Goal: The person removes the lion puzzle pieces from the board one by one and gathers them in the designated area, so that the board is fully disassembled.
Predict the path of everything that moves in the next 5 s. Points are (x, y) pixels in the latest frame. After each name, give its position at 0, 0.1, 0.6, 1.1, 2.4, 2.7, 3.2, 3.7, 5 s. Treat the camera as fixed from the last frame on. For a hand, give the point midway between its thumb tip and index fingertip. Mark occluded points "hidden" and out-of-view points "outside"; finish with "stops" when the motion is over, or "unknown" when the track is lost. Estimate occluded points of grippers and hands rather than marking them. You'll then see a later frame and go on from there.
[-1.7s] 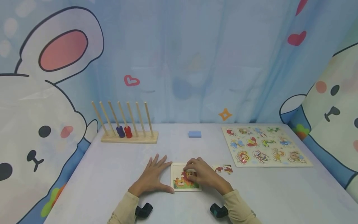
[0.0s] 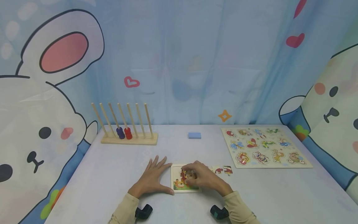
red lion mane puzzle piece: (185, 175) (185, 175) (185, 175) (189, 172) (219, 176) (219, 179) (220, 180) (219, 181) hidden
right hand: (193, 173) (193, 173) (193, 172) (198, 167) (228, 173) (228, 176) (227, 177) (228, 176) (200, 176)

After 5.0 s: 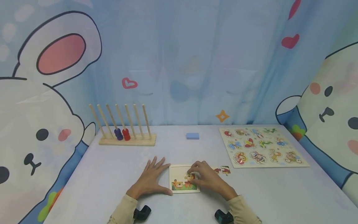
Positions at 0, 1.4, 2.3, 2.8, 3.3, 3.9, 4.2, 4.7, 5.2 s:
lion face puzzle piece: (191, 177) (190, 177) (190, 177) (190, 177) (193, 174) (200, 173) (207, 170) (219, 172) (227, 177)
right hand: (198, 176) (200, 176) (199, 174) (200, 174) (202, 171) (209, 171) (217, 169) (229, 169) (236, 175)

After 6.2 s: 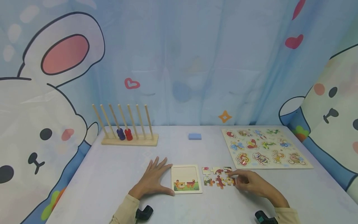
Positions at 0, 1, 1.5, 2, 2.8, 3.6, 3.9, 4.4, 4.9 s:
right hand: (240, 178) (239, 177) (214, 169) (189, 181) (188, 185) (190, 182) (188, 182) (188, 182) (191, 179)

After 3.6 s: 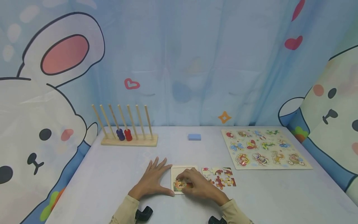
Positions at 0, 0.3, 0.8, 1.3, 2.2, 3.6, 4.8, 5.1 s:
orange and green corner puzzle piece: (178, 186) (177, 185) (177, 185) (181, 183) (205, 185) (211, 194) stops
right hand: (190, 182) (188, 183) (188, 182) (191, 180) (214, 183) (219, 191) (219, 192) (218, 189)

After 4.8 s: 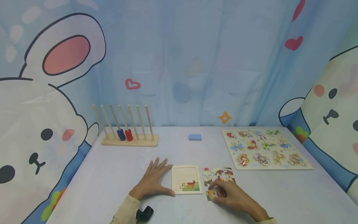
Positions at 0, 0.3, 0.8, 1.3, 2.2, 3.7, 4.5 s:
right hand: (219, 192) (218, 189) (203, 179) (199, 184) (199, 184) (200, 183) (198, 185)

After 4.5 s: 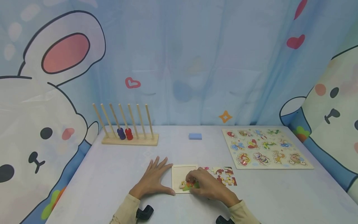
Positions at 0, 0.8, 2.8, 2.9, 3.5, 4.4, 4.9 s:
cub face and grass puzzle piece: (186, 185) (186, 185) (224, 193) (224, 194) (224, 195) hidden hidden
right hand: (198, 184) (198, 183) (234, 191) (234, 193) (234, 192) (209, 179) (203, 182)

